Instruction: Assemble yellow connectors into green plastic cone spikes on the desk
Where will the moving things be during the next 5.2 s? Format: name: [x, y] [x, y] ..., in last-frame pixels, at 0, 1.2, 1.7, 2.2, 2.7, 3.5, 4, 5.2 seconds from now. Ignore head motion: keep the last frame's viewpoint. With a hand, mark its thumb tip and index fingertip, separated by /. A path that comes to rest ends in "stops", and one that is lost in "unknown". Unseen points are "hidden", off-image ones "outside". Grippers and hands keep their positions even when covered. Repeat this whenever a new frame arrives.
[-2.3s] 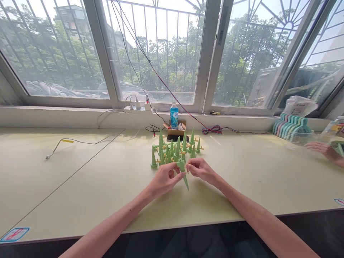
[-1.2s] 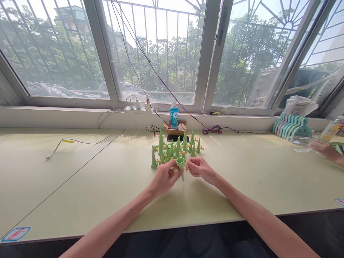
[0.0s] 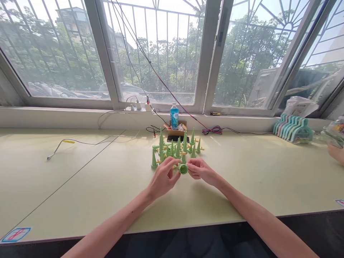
left hand: [180, 170]/[183, 166] [184, 171]/[178, 176] [184, 174]/[184, 170] [181, 170]/[182, 164] [180, 163]/[178, 178] [184, 171]/[178, 176] [183, 173]/[186, 167] [184, 170]/[177, 180]

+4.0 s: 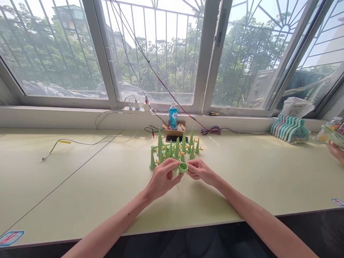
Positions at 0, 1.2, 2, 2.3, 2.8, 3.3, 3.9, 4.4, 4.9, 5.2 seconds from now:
left hand: [182, 173]/[185, 167] [183, 170]/[175, 181] [183, 175]/[179, 176] [182, 174]/[184, 173] [179, 165]/[176, 166] [182, 168]/[176, 180] [182, 172]/[176, 174] [180, 172]/[180, 169] [176, 170]/[182, 163] [174, 167]/[175, 164]

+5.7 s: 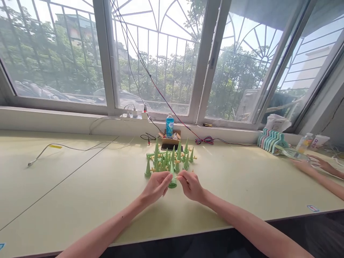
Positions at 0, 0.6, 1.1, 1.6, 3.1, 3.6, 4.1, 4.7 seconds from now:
green plastic cone spike: [173, 179] [171, 173] [172, 170] [171, 171] [173, 175] [173, 172] [170, 174] [173, 177]
left hand: [173, 174]/[164, 186] [173, 180]/[165, 183] [173, 179]/[172, 179] [170, 173]/[174, 167] [175, 178]/[168, 182] [173, 176]/[173, 171] [166, 168]/[165, 189] [171, 172]/[168, 191]
right hand: [179, 176]/[180, 183] [178, 174]/[179, 180] [178, 171]/[183, 179] [176, 172]/[178, 177] [178, 170]/[181, 178] [178, 169]/[182, 178] [178, 171]/[180, 179] [178, 172]/[181, 180]

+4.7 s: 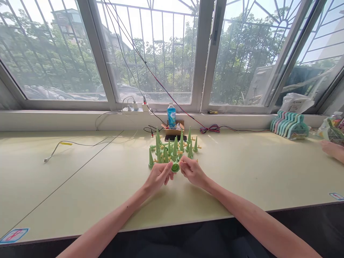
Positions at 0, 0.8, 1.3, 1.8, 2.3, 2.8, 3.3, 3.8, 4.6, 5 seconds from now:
left hand: [172, 163]/[172, 181] [178, 171]/[170, 173] [177, 169]/[180, 164] [173, 161]/[171, 163] [173, 160]/[172, 177] [173, 160]/[170, 178] [174, 163]/[172, 176] [177, 168]/[170, 170] [176, 165]/[172, 165] [169, 159]/[171, 179]

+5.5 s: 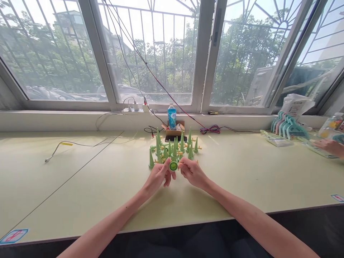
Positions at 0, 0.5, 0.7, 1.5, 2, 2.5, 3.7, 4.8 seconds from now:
left hand: [171, 159]/[174, 181] [172, 163]/[170, 180] [174, 166]/[168, 179] [177, 170]/[169, 175] [176, 171]/[178, 169] [174, 163]/[173, 160] [178, 168]/[176, 162] [177, 167]/[176, 161]

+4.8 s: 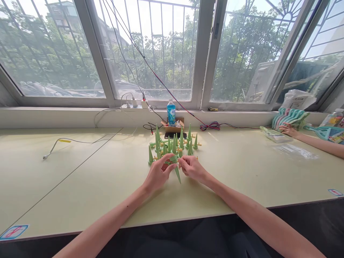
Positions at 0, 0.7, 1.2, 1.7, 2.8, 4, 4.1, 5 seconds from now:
green plastic cone spike: [176, 166] [174, 170] [174, 178] [174, 177] [175, 177] [174, 168] stops
yellow valve connector: [179, 163] [179, 166] [179, 174] [179, 173] [179, 174] [177, 163] stops
small yellow connector: hidden hidden [188, 161] [188, 161] [188, 161] [183, 160] [183, 160] [181, 163]
left hand: [176, 164]/[176, 157] [177, 164]/[175, 162] [176, 169]/[177, 167] [176, 165]/[177, 165] [177, 168]/[177, 167] [174, 161]/[171, 163] [174, 161]/[171, 162] [176, 164]/[174, 159]
right hand: [178, 159]/[182, 168] [184, 153]/[186, 166] [192, 153]/[194, 158] [196, 159]/[197, 157] [188, 158]/[189, 159] [182, 162]/[185, 162] [182, 163]/[185, 163] [177, 166]/[179, 165]

